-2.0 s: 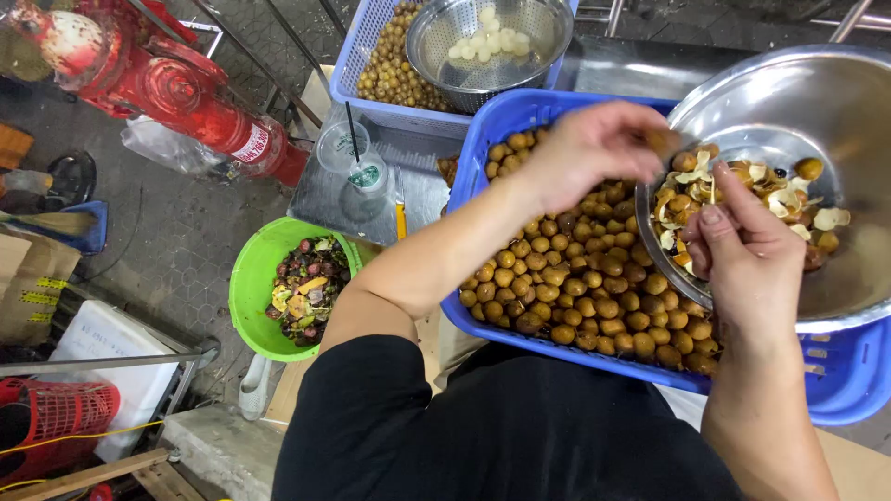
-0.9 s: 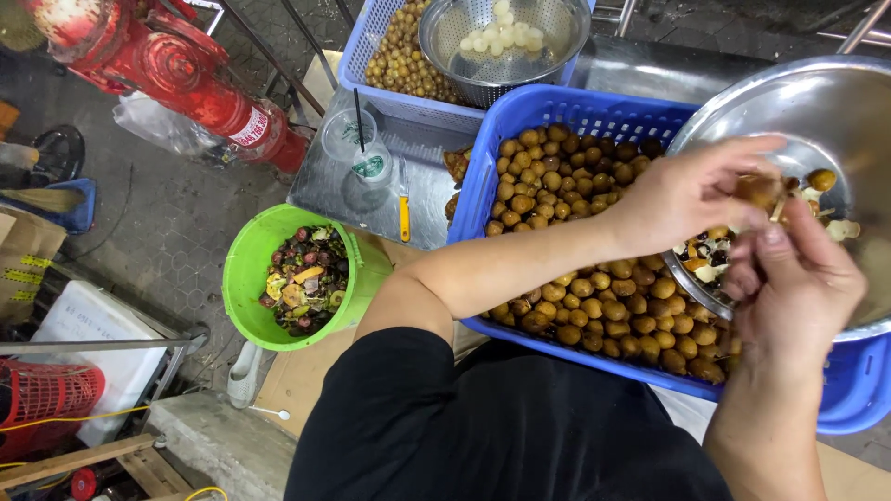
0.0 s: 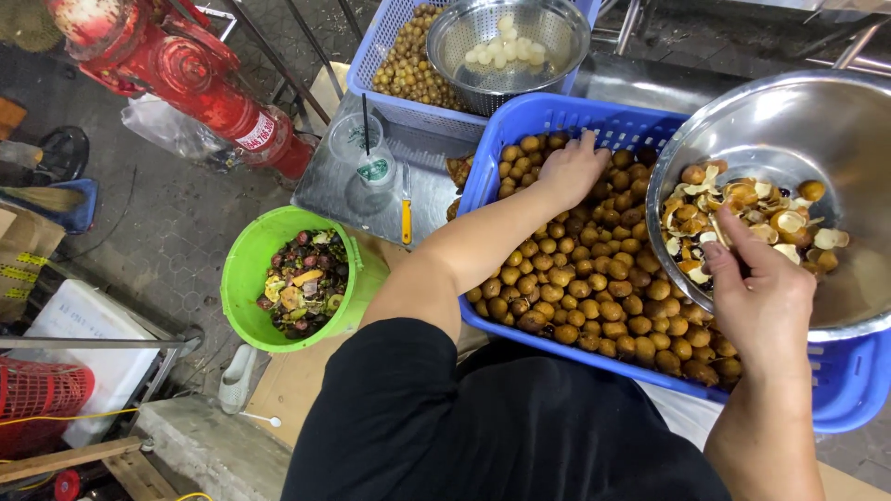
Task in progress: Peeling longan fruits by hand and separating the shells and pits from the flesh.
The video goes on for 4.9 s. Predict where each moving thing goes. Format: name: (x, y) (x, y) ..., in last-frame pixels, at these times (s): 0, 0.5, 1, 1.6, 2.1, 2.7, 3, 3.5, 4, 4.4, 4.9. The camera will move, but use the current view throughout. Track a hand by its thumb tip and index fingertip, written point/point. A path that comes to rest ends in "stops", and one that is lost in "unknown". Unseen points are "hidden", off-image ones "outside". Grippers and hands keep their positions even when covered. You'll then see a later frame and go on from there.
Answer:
small metal pitting tool with wooden handle: (718, 231) (698, 251) (715, 232) (730, 240) (749, 248) (748, 252) (763, 259) (740, 255) (736, 252) (751, 248) (760, 231)
longan fruit: hidden hidden (711, 197) (725, 204) (735, 216) (739, 222) (750, 228) (722, 230) (728, 225) (725, 206) (744, 210)
left hand: (595, 167)/(601, 158) (596, 166)/(602, 161) (705, 218)/(729, 186) (724, 228)/(745, 190) (743, 233)/(749, 206) (729, 235)/(741, 218) (745, 243)/(754, 225) (725, 222)/(731, 221) (732, 235)/(728, 232) (721, 216)/(735, 198) (728, 218)/(747, 198)
right hand: (710, 243)/(727, 217) (691, 267)/(706, 225) (706, 246)/(719, 205) (727, 252)/(738, 207) (738, 251)/(751, 214) (741, 268)/(762, 228) (752, 262)/(768, 231) (734, 273)/(767, 225) (728, 261)/(746, 224) (746, 260)/(759, 230) (752, 246)/(768, 211)

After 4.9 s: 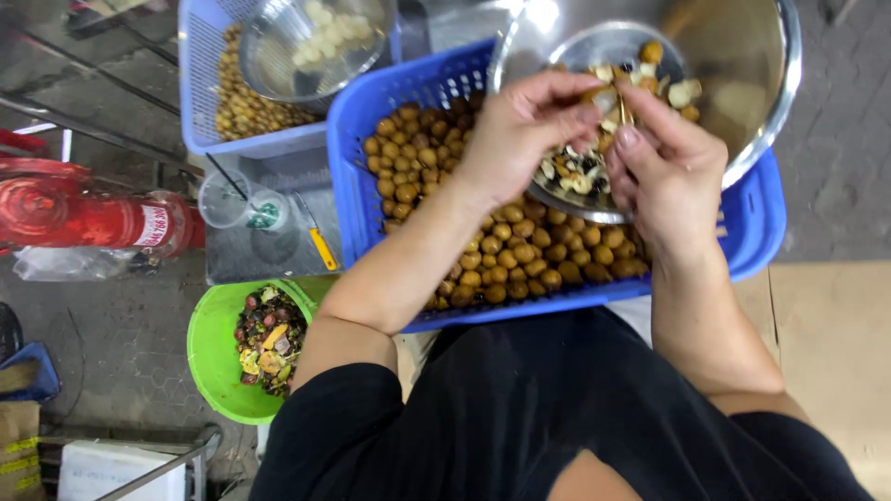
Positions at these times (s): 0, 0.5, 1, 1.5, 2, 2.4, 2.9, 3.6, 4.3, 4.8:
small metal pitting tool with wooden handle: (622, 111) (605, 144) (623, 138) (637, 119) (635, 147) (636, 141) (633, 157) (638, 141) (638, 142) (630, 119)
longan fruit: (600, 97) (590, 119) (583, 86) (626, 94) (618, 116) (619, 107) (615, 134) (611, 122) (611, 120) (592, 107)
left hand: (588, 112)/(599, 83) (562, 98)/(579, 102) (564, 100)/(580, 76) (611, 114)/(620, 78) (608, 112)/(606, 117) (604, 112)/(608, 93) (598, 140)/(608, 120) (589, 118)/(595, 111) (605, 131)/(619, 103) (586, 115)/(601, 95)
right hand: (621, 130)/(623, 88) (607, 159)/(607, 106) (628, 151)/(660, 78) (637, 135)/(636, 98) (630, 143)/(634, 118) (641, 143)/(651, 101) (620, 160)/(627, 154) (618, 146)/(626, 137) (614, 143)/(635, 135) (619, 126)/(636, 114)

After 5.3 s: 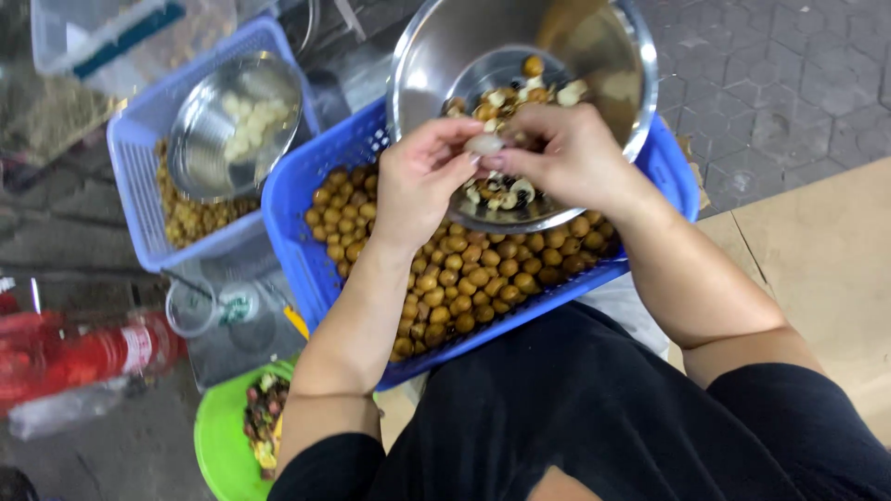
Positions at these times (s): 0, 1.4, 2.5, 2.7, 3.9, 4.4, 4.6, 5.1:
small metal pitting tool with wooden handle: (518, 143) (465, 139) (511, 140) (513, 150) (483, 159) (517, 150) (495, 163) (504, 160)
longan fruit: hidden hidden (483, 120) (496, 132) (466, 150) (470, 145) stops
left hand: (475, 156)/(479, 126) (389, 191)/(380, 172) (495, 143)/(484, 97) (510, 144)/(501, 107) (482, 163)/(457, 135) (470, 156)/(466, 126) (467, 155)/(468, 134) (476, 169)/(476, 149)
right hand: (491, 159)/(504, 146) (488, 148)/(466, 136) (520, 156)/(503, 113) (520, 166)/(502, 130) (492, 174)/(476, 138) (528, 163)/(518, 117) (510, 177)/(495, 126) (512, 166)/(501, 122)

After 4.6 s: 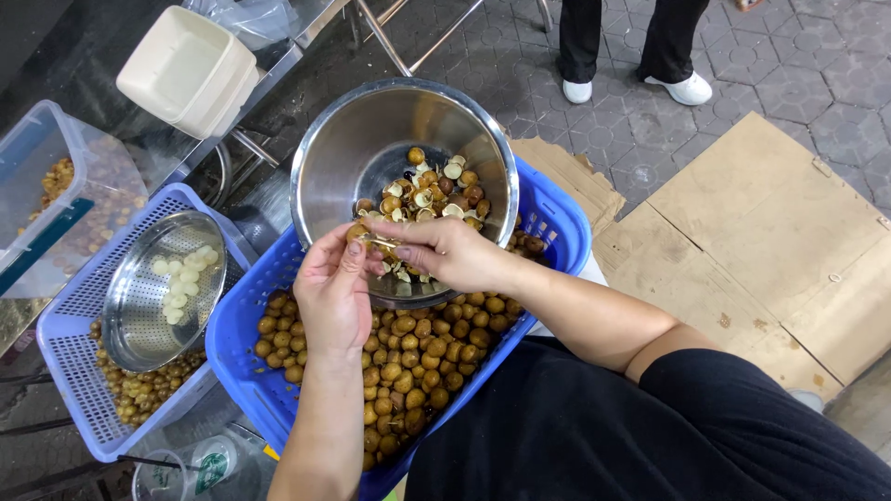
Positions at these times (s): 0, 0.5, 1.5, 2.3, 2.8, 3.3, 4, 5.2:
small metal pitting tool with wooden handle: (381, 244) (386, 240) (384, 246) (417, 209) (384, 226) (390, 237) (390, 208) (361, 184)
longan fruit: (356, 235) (358, 240) (364, 239) (396, 248) (362, 221) (375, 234) (342, 213) (323, 224)
left hand: (355, 245)/(352, 226) (366, 255)/(361, 237) (363, 248)/(368, 230) (395, 262)/(397, 238) (366, 229)/(357, 207) (370, 228)/(375, 226) (339, 225)/(345, 203) (326, 229)/(320, 221)
right hand: (399, 251)/(370, 214) (396, 242)/(371, 211) (398, 256)/(371, 235) (420, 210)/(391, 189) (394, 235)/(371, 217) (401, 248)/(393, 236) (386, 212)/(387, 209) (369, 195)/(352, 172)

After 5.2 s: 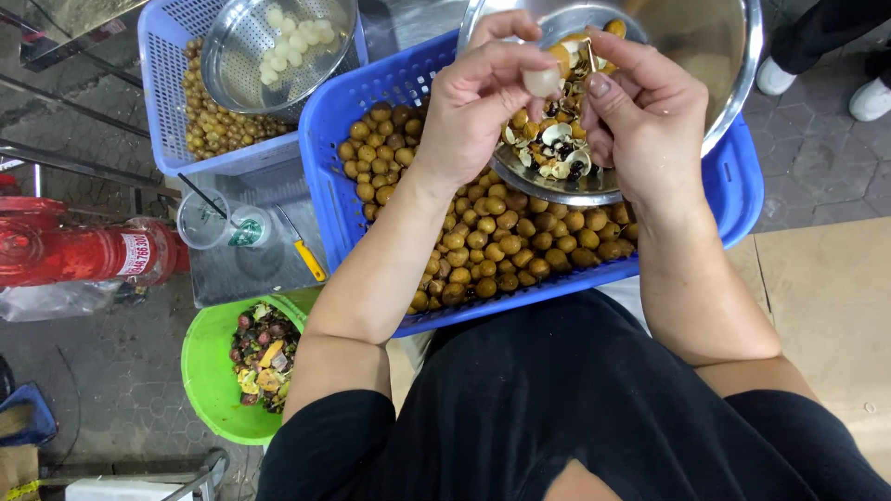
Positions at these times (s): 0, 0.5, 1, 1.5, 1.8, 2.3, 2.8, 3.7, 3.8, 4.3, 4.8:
small metal pitting tool with wooden handle: (592, 60) (592, 78) (574, 73) (528, 89) (497, 99) (508, 99) (536, 103) (557, 102) (560, 100) (575, 113) (582, 97)
longan fruit: (540, 78) (443, 41) hidden hidden hidden hidden hidden hidden hidden hidden hidden
longan fruit: hidden hidden hidden (438, 66) (466, 80) (480, 92) (493, 86) (535, 85) (540, 86) (555, 100) (540, 63)
left hand: (535, 86)/(545, 72) (434, 42)/(430, 32) (413, 108)/(418, 102) (448, 81)/(441, 55) (480, 102)/(465, 50) (501, 105)/(473, 71) (468, 95)/(487, 75) (516, 94)/(533, 66) (523, 95)/(537, 65) (555, 111)/(559, 84) (522, 63)/(535, 48)
right hand: (592, 77)/(592, 40) (596, 81)/(594, 50) (600, 102)/(600, 81) (587, 102)/(580, 54) (510, 118)/(496, 69) (514, 120)/(502, 84) (546, 117)/(548, 51) (568, 116)/(552, 79) (567, 115)/(552, 80) (565, 123)/(570, 111) (573, 109)/(585, 104)

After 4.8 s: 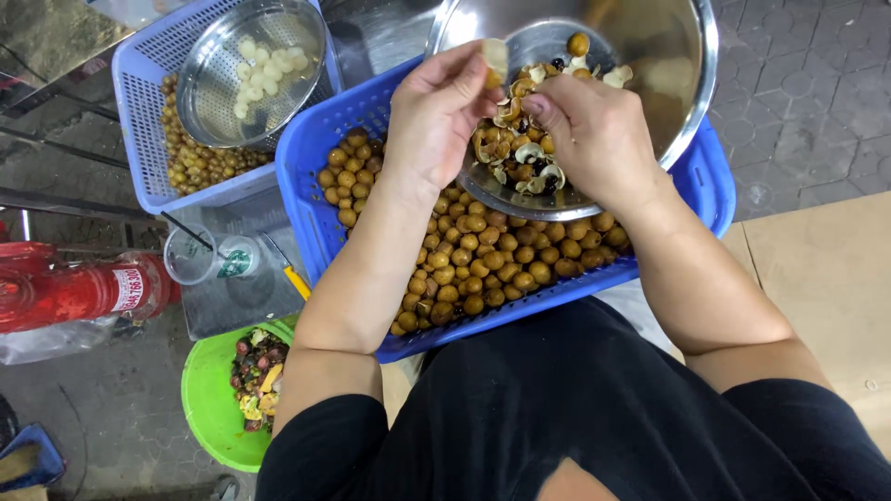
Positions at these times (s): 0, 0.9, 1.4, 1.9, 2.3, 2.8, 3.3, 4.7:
small metal pitting tool with wooden handle: (535, 92) (535, 83) (572, 60) (553, 84) (566, 71) (547, 105) (560, 93) (572, 85)
longan fruit: (491, 63) (511, 60) (529, 102) (534, 87) (537, 91) (528, 89) (518, 93) (521, 75)
left hand: (473, 64)/(485, 48) (506, 79)/(508, 32) (525, 101)/(511, 3) (525, 95)/(535, 68) (530, 98)/(533, 72) (518, 92)/(514, 52) (530, 104)/(523, 98) (513, 80)/(516, 52)
right hand: (527, 104)/(539, 98) (546, 95)/(534, 47) (579, 76)/(568, 39) (562, 104)/(549, 62) (568, 89)/(559, 49) (561, 110)/(554, 52) (562, 92)/(548, 64) (575, 109)/(570, 56)

